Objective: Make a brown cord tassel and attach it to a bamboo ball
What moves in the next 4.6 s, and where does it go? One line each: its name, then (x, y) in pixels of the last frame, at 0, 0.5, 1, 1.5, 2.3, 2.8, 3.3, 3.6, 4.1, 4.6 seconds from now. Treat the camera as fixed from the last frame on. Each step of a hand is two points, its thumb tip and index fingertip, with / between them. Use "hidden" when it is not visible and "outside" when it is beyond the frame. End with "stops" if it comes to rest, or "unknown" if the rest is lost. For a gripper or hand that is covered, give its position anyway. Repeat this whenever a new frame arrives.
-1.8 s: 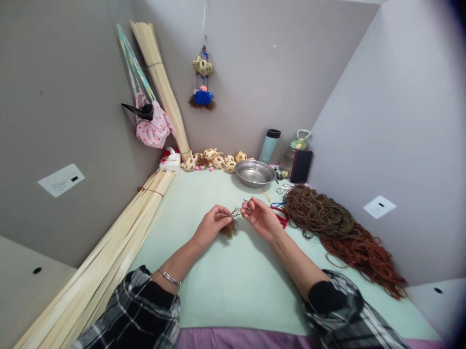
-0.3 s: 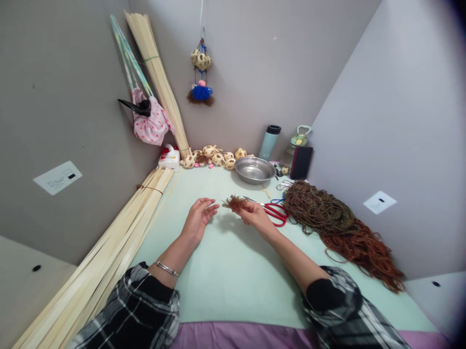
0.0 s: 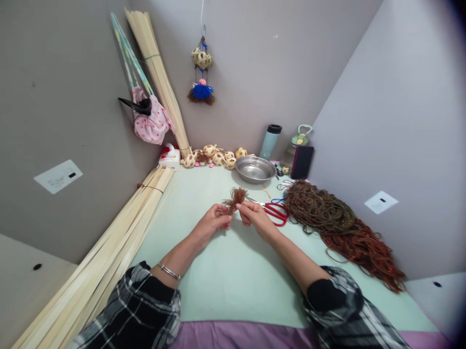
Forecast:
brown cord tassel: (237, 199) (227, 207) (223, 210) (225, 224) (226, 212) (227, 204) (222, 207) (224, 207) (229, 201) (224, 206)
left hand: (234, 216)/(229, 210) (220, 206)/(216, 205) (227, 209)/(223, 208) (231, 213)/(227, 210) (233, 224)/(238, 217) (220, 200)/(219, 204) (232, 212)/(232, 210) (222, 204)/(220, 205) (237, 215)/(237, 226) (232, 211)/(234, 212)
right hand: (235, 204)/(236, 214) (230, 211)/(236, 219) (230, 211)/(235, 220) (228, 215)/(231, 222) (228, 217)/(230, 222) (232, 209)/(231, 216) (228, 213)/(231, 221) (228, 214)/(230, 222) (234, 206)/(239, 216) (229, 212)/(231, 221)

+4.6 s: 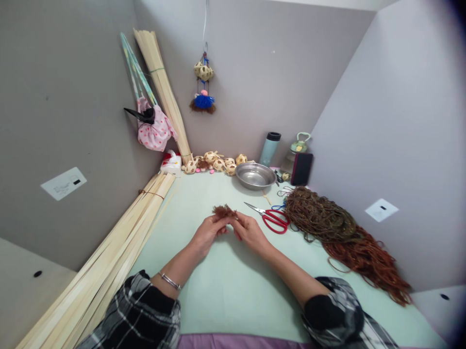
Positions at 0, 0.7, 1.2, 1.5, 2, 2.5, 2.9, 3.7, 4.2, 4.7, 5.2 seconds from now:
brown cord tassel: (224, 212) (216, 204) (233, 218) (232, 216) (229, 223) (233, 215) (233, 223) (214, 203) (213, 203) (222, 211) (221, 212)
red-handled scissors: (270, 217) (270, 217) (270, 217) (270, 217) (270, 217) (270, 217) (270, 217) (255, 209) (247, 223) (247, 235) (247, 234)
left hand: (233, 218)/(234, 219) (223, 210)/(224, 216) (231, 219)/(229, 229) (219, 207)/(214, 218) (232, 228)/(234, 228) (232, 221)/(233, 230) (236, 226)/(236, 231) (219, 206)/(222, 213) (218, 205)/(220, 212) (226, 215)/(227, 222) (226, 218)/(223, 227)
right hand: (229, 219)/(231, 228) (226, 224)/(224, 210) (235, 213)/(236, 214) (234, 216)/(236, 215) (232, 220)/(232, 219) (232, 225)/(229, 205) (236, 216)/(237, 217) (257, 216)/(254, 200) (241, 223)/(238, 211) (236, 244)/(232, 224) (236, 239)/(228, 226)

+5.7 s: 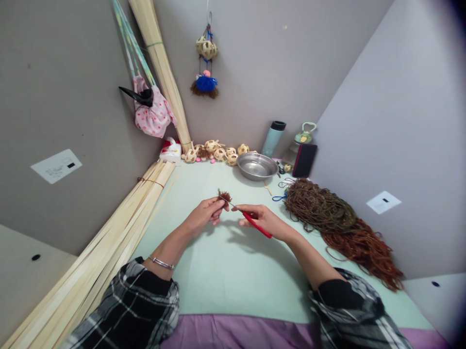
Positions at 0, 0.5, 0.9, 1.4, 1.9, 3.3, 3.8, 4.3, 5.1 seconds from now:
brown cord tassel: (224, 198) (227, 201) (225, 201) (227, 202) (225, 204) (210, 194) (219, 196) (220, 195) (225, 155)
red-handled scissors: (249, 219) (252, 221) (250, 219) (249, 219) (249, 222) (259, 207) stops
left hand: (227, 200)/(229, 210) (230, 205)/(226, 216) (224, 197)/(231, 206) (228, 201)/(229, 210) (228, 206)/(228, 213) (209, 184)/(222, 191) (219, 186)/(232, 195) (233, 203)/(234, 193) (228, 151)/(229, 152)
right hand: (238, 223)/(230, 212) (238, 225)/(231, 215) (238, 222)/(231, 212) (238, 223)/(231, 215) (237, 226)/(229, 215) (243, 250)/(241, 253) unknown

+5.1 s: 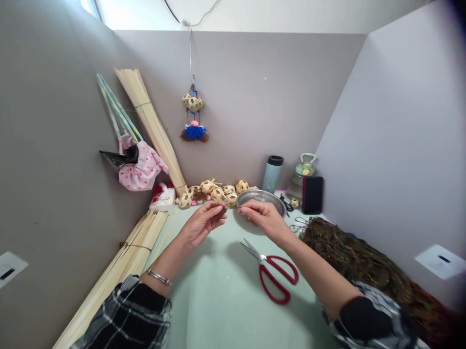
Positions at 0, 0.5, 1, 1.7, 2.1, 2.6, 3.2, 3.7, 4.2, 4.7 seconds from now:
brown cord tassel: (221, 207) (252, 226) (272, 248) (234, 295) stops
pink bead: (210, 204) (210, 204) (213, 203) (237, 244) (235, 248) stops
left hand: (223, 207)/(225, 205) (216, 216)/(217, 215) (212, 204)/(214, 203) (238, 248)/(243, 241) (236, 241)/(242, 240) (250, 228)/(250, 228) (232, 223)/(235, 221) (222, 208)/(223, 209) (248, 222)/(246, 221) (247, 227)/(247, 227)
right hand: (241, 207)/(239, 214) (239, 194)/(246, 206) (254, 222)/(252, 225) (292, 242)/(287, 244) (282, 234)/(278, 236) (260, 234)/(259, 239) (259, 249)/(258, 257) (266, 236)/(262, 239) (248, 228)/(247, 226) (246, 228)/(248, 234)

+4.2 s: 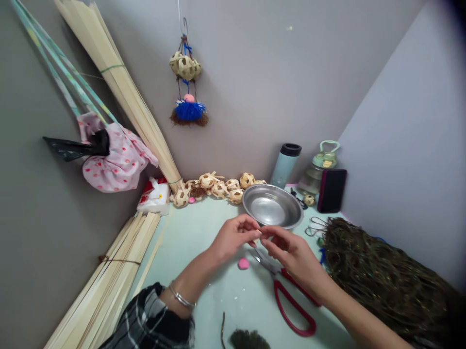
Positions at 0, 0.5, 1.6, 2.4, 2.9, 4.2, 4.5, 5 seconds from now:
brown cord tassel: (248, 340) (248, 340) (248, 340) (248, 340) (248, 340) (243, 315) (244, 315) (242, 309)
thin metal needle: hidden (263, 239) hidden (258, 247) (257, 246) hidden hidden (252, 249)
left hand: (262, 233)/(258, 230) (262, 240)/(261, 239) (259, 246)/(261, 248) (239, 250)/(241, 245) (245, 265)/(249, 261) (246, 269)/(248, 259) (247, 270)/(247, 260) (243, 265)/(246, 257)
right hand: (262, 240)/(259, 235) (261, 243)/(262, 248) (261, 247)/(265, 250) (263, 236)/(268, 239) (259, 247)/(259, 245) (252, 259)/(248, 261) (253, 256)/(250, 258) (252, 254)/(255, 260)

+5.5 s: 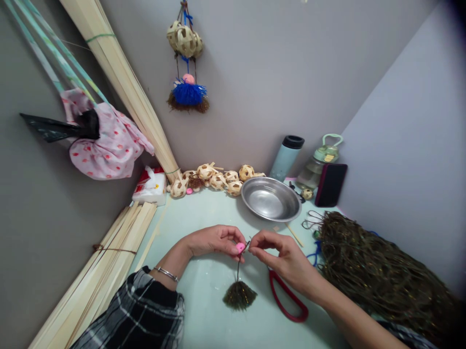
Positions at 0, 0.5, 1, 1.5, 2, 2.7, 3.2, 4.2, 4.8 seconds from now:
brown cord tassel: (240, 296) (239, 295) (239, 294) (239, 294) (239, 294) (238, 269) (241, 260) (246, 260) (250, 252)
pink bead: (240, 247) (241, 249) (241, 250) (241, 250) (240, 251) (242, 236) (249, 229) (254, 232) (256, 227)
thin metal needle: (250, 239) (249, 239) (248, 240) (250, 239) (248, 241) (249, 235) (256, 230) hidden hidden
left hand: (240, 254)/(244, 246) (241, 255)/(244, 248) (241, 256)/(244, 249) (242, 257)/(244, 251) (243, 257)/(244, 251) (248, 242)/(243, 234) (256, 235)/(248, 228) (261, 239)/(254, 233) (259, 231)/(256, 224)
right hand: (250, 247)/(252, 254) (249, 249)/(250, 256) (251, 250)/(250, 257) (254, 251)/(253, 258) (252, 251)/(251, 258) (255, 240)/(253, 244) (258, 230)/(260, 232) (258, 235)/(259, 239) (261, 228)/(257, 230)

